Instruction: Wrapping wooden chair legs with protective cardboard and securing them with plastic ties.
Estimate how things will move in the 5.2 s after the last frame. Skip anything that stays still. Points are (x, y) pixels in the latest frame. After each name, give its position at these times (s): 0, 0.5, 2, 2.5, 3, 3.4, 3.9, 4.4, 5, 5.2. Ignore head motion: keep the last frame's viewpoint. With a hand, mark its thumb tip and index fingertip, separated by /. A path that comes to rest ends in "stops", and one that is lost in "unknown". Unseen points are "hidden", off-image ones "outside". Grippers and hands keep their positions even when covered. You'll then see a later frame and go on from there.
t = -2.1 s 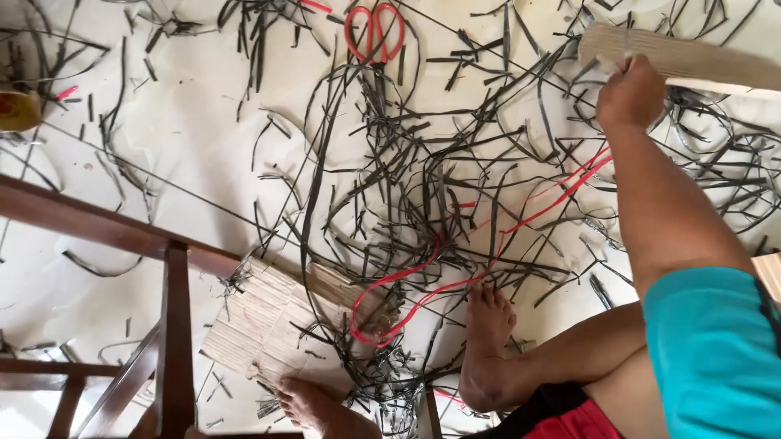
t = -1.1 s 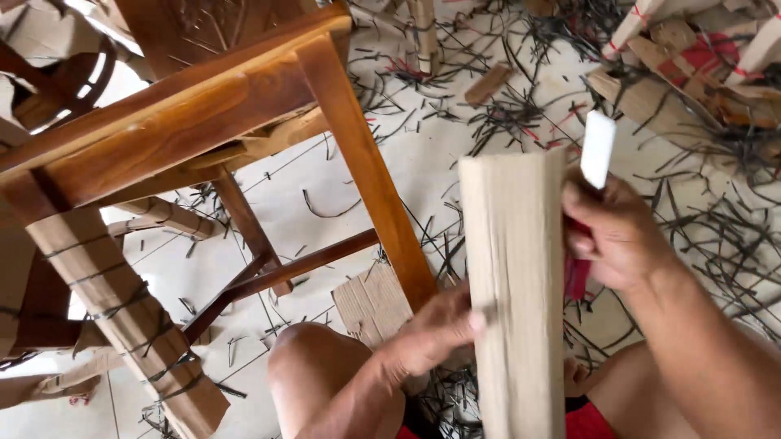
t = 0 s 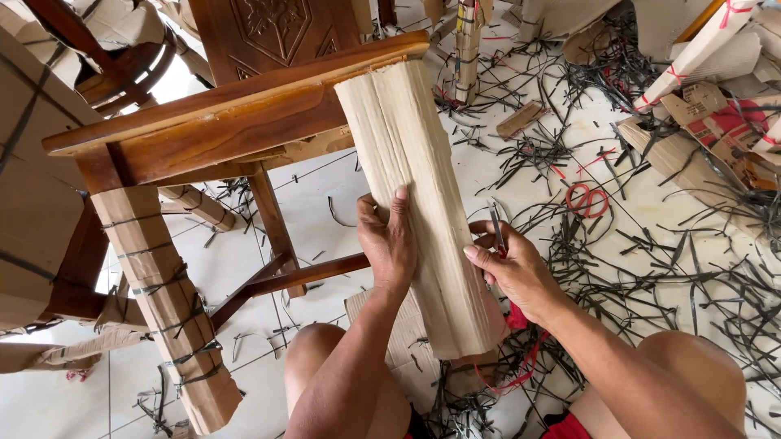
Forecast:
folded beige cardboard sheet: (419, 207) (415, 205) (419, 207) (429, 224) (424, 219) (416, 203) (419, 211) (413, 207) (406, 200) (403, 201)
red-handled knife with red cord: (499, 234) (478, 290) hidden (491, 272) (484, 277) (479, 281) (563, 331) (623, 367) (634, 234) (625, 234)
long black plastic tie: (506, 237) (506, 237) (506, 237) (506, 237) (506, 237) (506, 237) (506, 237) (553, 348) (580, 245) (569, 226)
left hand: (404, 187)/(394, 203) (398, 188)/(376, 191) (473, 306)/(459, 281) (473, 308)/(458, 279) (408, 273)/(442, 269) (410, 278)/(445, 276) (425, 284)/(463, 286) (413, 286)/(472, 297) (416, 285)/(452, 290) (420, 292)/(452, 290)
right hand: (465, 249)/(470, 231) (450, 298)/(462, 266) (467, 290)/(464, 279) (467, 290)/(466, 278) (464, 283)/(463, 269) (464, 287)/(467, 275) (588, 249)/(592, 257) (582, 359)/(574, 360) (591, 231)/(594, 243) (589, 229)/(586, 231)

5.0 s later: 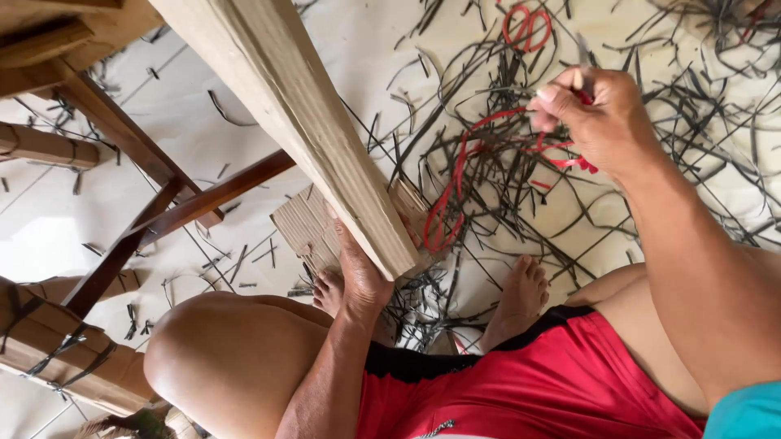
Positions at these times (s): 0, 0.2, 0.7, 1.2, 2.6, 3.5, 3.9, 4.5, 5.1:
folded beige cardboard sheet: (287, 104) (279, 107) (282, 106) (264, 108) (233, 97) stops
red-handled knife with red cord: (586, 85) (573, 89) hidden hidden hidden (400, 257) (408, 272) (423, 265) (407, 285)
long black plastic tie: (512, 122) (493, 98) (389, 207) (392, 216) (295, 302) (350, 250) (358, 258) (359, 244) (353, 220)
left hand: (329, 214)/(380, 206) (337, 221)/(379, 206) (356, 215)/(390, 211) (309, 248)/(325, 222) (329, 307)/(376, 286) (389, 266)/(355, 248) (395, 265)/(347, 222) (389, 265)/(392, 257) (397, 261)/(406, 269)
right hand: (532, 94)/(536, 110) (527, 92)/(523, 97) (398, 209)/(398, 215) (379, 241)/(396, 231) (367, 282)/(369, 287) (378, 271)/(384, 288) (386, 280)/(392, 300) (396, 268)/(392, 282) (384, 282)/(378, 279)

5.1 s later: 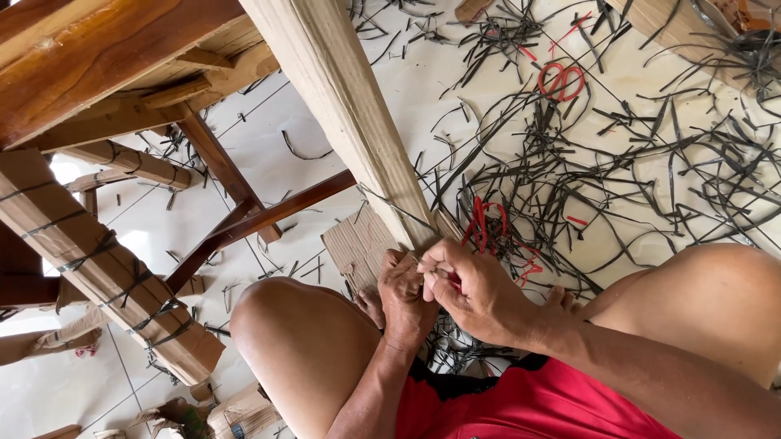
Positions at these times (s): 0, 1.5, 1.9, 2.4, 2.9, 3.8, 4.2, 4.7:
red-handled knife with red cord: (449, 278) (448, 259) (447, 287) (451, 244) (454, 251) (484, 217) (478, 216) (489, 270)
long black plastic tie: (409, 217) (408, 242) (413, 241) (421, 255) (412, 249) (427, 245) stops
left hand: (441, 258)/(448, 268) (418, 246)/(423, 245) (402, 243)/(397, 231) (419, 263)/(414, 252) (411, 258)/(413, 274) (383, 251)/(401, 263) (380, 246)/(402, 268) (404, 247)/(398, 246)
right hand: (429, 275)/(424, 271) (438, 257)/(435, 243) (439, 291)/(425, 250) (433, 251)/(436, 262) (451, 240)/(457, 245) (458, 227)/(459, 240) (462, 218)/(465, 231) (460, 287)/(449, 284)

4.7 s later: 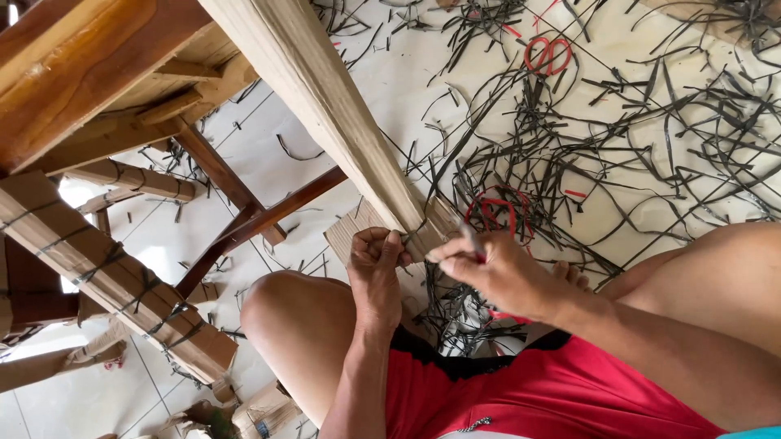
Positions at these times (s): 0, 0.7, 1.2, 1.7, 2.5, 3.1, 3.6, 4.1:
red-handled knife with red cord: (475, 245) (440, 290) (455, 248) (485, 203) (435, 272) (436, 260) (432, 242) (435, 241)
left hand: (394, 233)/(389, 233) (396, 238)/(385, 237) (398, 239)/(400, 249) (389, 251)/(393, 262) (406, 245)/(418, 251) (403, 246)/(412, 252) (395, 243)/(402, 244) (396, 246)/(400, 247)
right hand: (448, 264)/(439, 263) (418, 284)/(404, 280) (426, 255)/(415, 259) (451, 209)/(443, 218) (412, 271)/(417, 236) (422, 255)/(418, 247) (419, 242)/(427, 243) (416, 238)/(413, 239)

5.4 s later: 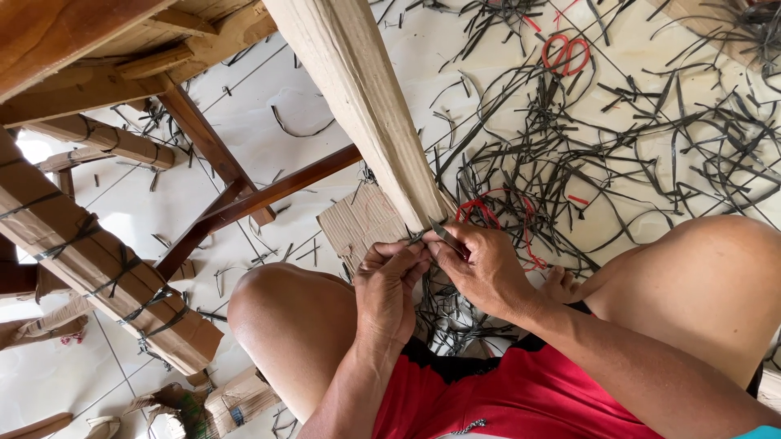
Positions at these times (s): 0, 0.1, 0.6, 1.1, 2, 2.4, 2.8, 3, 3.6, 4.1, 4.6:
red-handled knife with red cord: (455, 244) (455, 243) (454, 234) (432, 246) (444, 238) (456, 230) (448, 227) (466, 227) (467, 225) (475, 225) (437, 241)
left hand: (414, 246)/(404, 252) (412, 247)/(403, 251) (420, 243)/(407, 244) (415, 242)/(402, 239) (421, 239)/(395, 228) (426, 241)/(413, 232) (426, 241)/(401, 230) stops
right hand: (437, 241)/(430, 242) (437, 242)/(429, 242) (435, 236)/(429, 228) (438, 239)/(436, 235) (437, 236)/(437, 233) (439, 229)/(435, 229) (439, 235)/(433, 219) (443, 237)/(432, 216) (444, 238)/(436, 205) (442, 236)/(442, 197) (447, 231)/(435, 205)

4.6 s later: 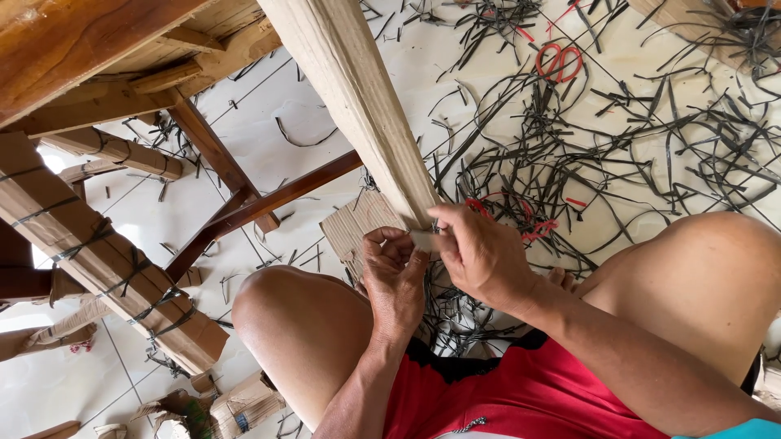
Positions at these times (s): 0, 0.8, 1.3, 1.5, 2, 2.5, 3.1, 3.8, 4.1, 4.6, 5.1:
red-handled knife with red cord: (437, 243) (474, 223) (471, 225) (471, 225) (478, 223) (475, 207) (450, 228) (476, 217) (436, 266) (463, 251) (419, 236)
left hand: (425, 243)/(401, 234) (426, 243)/(402, 234) (437, 243)/(429, 233) (440, 241)/(438, 236) (434, 244)/(434, 237) (423, 240)/(425, 234) (417, 242)/(412, 243) (405, 243)/(407, 252) (419, 237)/(431, 266) (413, 249)/(426, 263) (414, 244)/(432, 259)
right hand: (447, 234)/(435, 208) (457, 232)/(445, 200) (452, 232)/(438, 204) (459, 233)/(439, 204) (462, 237)/(442, 209) (450, 223)/(442, 208) (433, 231)/(437, 235) (456, 217)/(456, 222) (433, 264)/(433, 266) (474, 247)/(480, 244) (442, 232)/(441, 231)

